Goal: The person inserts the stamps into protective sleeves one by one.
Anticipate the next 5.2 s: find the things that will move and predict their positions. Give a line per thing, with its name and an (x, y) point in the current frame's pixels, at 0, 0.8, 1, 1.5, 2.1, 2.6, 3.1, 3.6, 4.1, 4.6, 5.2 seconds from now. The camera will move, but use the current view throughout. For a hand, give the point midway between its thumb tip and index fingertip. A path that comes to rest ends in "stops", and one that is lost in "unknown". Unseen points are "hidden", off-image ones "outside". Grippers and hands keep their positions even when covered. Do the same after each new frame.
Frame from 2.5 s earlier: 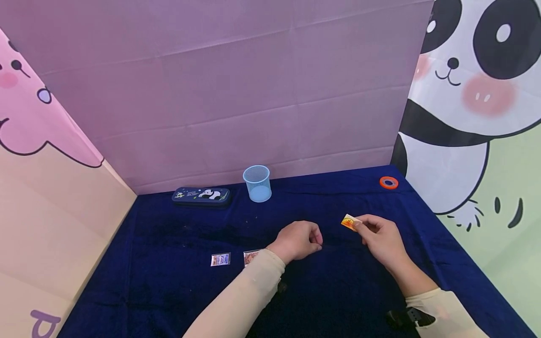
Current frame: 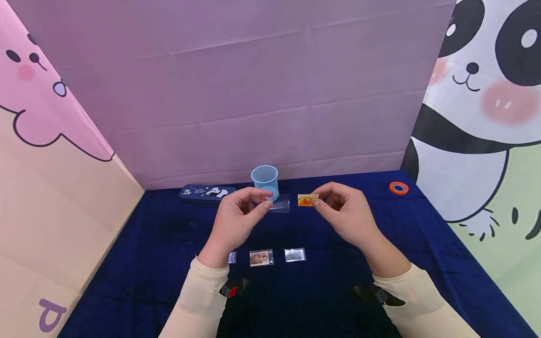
yellow and orange stamp: (308, 200) (308, 201) (308, 200) (308, 201) (306, 202) (307, 201) (306, 202) (303, 204) (301, 206) stops

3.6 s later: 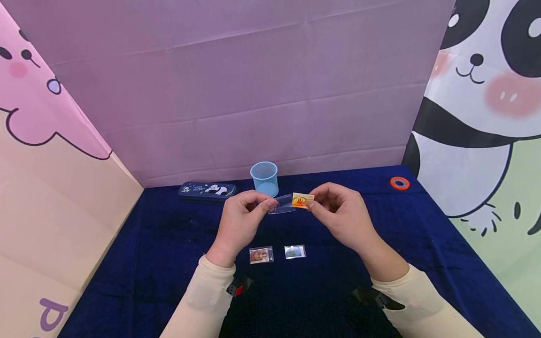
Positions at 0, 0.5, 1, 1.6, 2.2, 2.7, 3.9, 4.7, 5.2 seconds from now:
yellow and orange stamp: (303, 201) (301, 203) (299, 204) (299, 204) (296, 206) (294, 206) stops
clear plastic stamp sleeve: (283, 204) (282, 205) (284, 206) (284, 205) (284, 205) (283, 204) (287, 207) (291, 207) (294, 208)

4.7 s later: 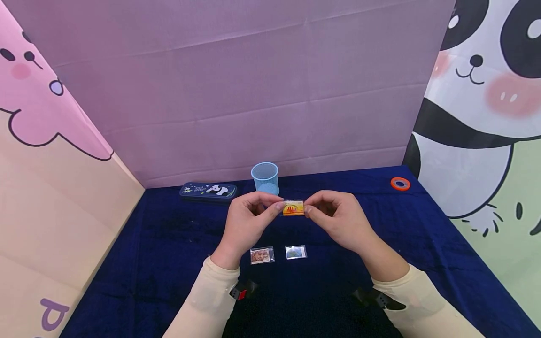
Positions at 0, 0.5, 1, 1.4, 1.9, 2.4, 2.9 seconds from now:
yellow and orange stamp: (293, 208) (294, 210) (300, 208) (315, 218) (327, 239) (328, 254) (327, 255)
clear plastic stamp sleeve: (292, 207) (295, 209) (301, 208) (316, 218) (329, 239) (330, 255) (329, 255)
left hand: (292, 202) (294, 204) (301, 204) (316, 212) (327, 231) (330, 245) (328, 247)
right hand: (313, 207) (314, 207) (331, 193) (341, 185) (349, 180) (355, 178) (353, 181)

